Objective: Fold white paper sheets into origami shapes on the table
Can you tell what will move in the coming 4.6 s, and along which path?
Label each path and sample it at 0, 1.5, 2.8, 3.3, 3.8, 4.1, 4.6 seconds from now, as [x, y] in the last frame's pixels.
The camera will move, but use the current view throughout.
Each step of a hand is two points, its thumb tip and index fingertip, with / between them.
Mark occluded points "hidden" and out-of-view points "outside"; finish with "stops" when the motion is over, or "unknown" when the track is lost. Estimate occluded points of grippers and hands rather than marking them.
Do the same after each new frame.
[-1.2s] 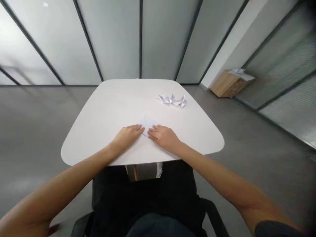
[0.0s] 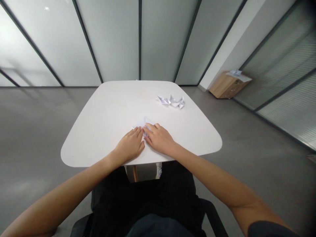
left hand: [143, 142]/[143, 130] [138, 135]/[141, 133] [138, 135]/[140, 130] [144, 138]/[143, 129] [144, 138]/[143, 130] [144, 138]/[142, 130] [137, 126]/[137, 125]
right hand: [145, 137]/[144, 129] [145, 141]/[145, 132] [145, 141]/[142, 129] [145, 142]/[144, 130] [156, 133]/[153, 125] [159, 135]/[154, 125] [155, 129]/[151, 122]

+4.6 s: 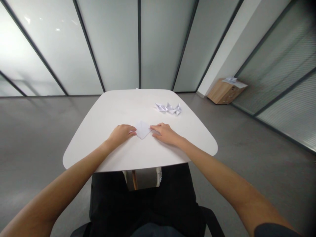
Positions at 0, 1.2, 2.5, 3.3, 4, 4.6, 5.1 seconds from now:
folded white paper sheet: [143, 130] [141, 123] [145, 121] [147, 125] [144, 132] stops
left hand: [136, 133]/[136, 131] [137, 129]/[138, 122] [139, 124]/[140, 119] [138, 126]/[141, 122] [143, 129]/[142, 133] [144, 125]/[138, 132] [144, 126]/[139, 133]
right hand: [153, 135]/[150, 128] [151, 122]/[148, 121] [151, 121]/[149, 119] [156, 119]/[152, 119] [146, 127]/[148, 121] [146, 121]/[145, 122] [146, 123]/[146, 123]

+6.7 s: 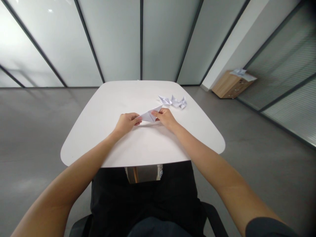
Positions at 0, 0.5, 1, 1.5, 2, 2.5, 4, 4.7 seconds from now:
folded white paper sheet: [149, 116] [149, 116] [146, 117] [143, 121] [141, 128] [142, 131] [141, 128] [147, 114]
right hand: [151, 112]/[150, 113] [147, 119]/[147, 117] [144, 120]/[149, 121] [143, 123]/[150, 124] [142, 129]/[148, 129] [143, 131]/[148, 130] [142, 129]/[146, 130] [147, 114]/[152, 118]

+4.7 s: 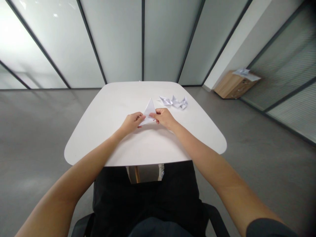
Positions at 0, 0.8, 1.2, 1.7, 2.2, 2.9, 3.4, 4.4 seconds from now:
folded white paper sheet: [149, 114] [146, 118] [144, 120] [143, 118] [145, 117] [145, 119] [145, 118] [147, 123]
left hand: [146, 117]/[143, 122] [145, 117]/[146, 115] [147, 123]/[148, 117] [141, 118]/[142, 117] [143, 114]/[145, 113] [146, 120]/[144, 114] [146, 123]/[143, 111] [145, 116]/[145, 118]
right hand: [148, 114]/[153, 118] [148, 120]/[148, 120] [146, 120]/[148, 120] [142, 119]/[145, 113] [147, 115]/[145, 111] [148, 116]/[144, 112] [148, 113]/[147, 114] [146, 114]/[150, 120]

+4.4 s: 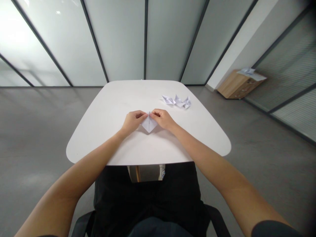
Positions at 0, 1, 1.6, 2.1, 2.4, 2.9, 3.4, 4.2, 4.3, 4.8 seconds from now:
folded white paper sheet: [149, 122] [150, 119] [149, 115] [147, 119] [146, 122] stops
left hand: [148, 115]/[148, 118] [151, 122]/[148, 119] [145, 112]/[144, 114] [141, 119]/[143, 116] [141, 120]/[142, 120] [142, 125]/[141, 124] [141, 118]/[142, 119] [142, 118]/[145, 117] [142, 118]/[146, 116] [145, 120]/[144, 121]
right hand: [149, 114]/[153, 119] [150, 113]/[152, 117] [152, 111]/[155, 114] [153, 116]/[151, 114] [154, 123]/[151, 123] [153, 124]/[151, 123] [152, 120]/[151, 121] stops

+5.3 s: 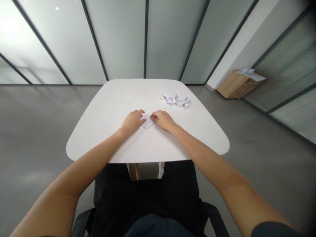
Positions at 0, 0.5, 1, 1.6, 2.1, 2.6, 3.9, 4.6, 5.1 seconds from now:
folded white paper sheet: [147, 122] [147, 122] [146, 120] [147, 115] [149, 111] [148, 114] [148, 117] stops
left hand: [145, 120]/[144, 114] [144, 121]/[143, 113] [144, 118]/[143, 110] [143, 113]/[140, 116] [143, 115]/[143, 111] [140, 115]/[142, 114] [143, 117]/[143, 116] stops
right hand: [152, 118]/[150, 118] [151, 121]/[150, 119] [152, 119]/[150, 116] [153, 114]/[152, 113] [156, 111]/[156, 111] [155, 114]/[152, 114] [153, 118]/[153, 117] [152, 117]/[153, 117] [152, 117]/[149, 115]

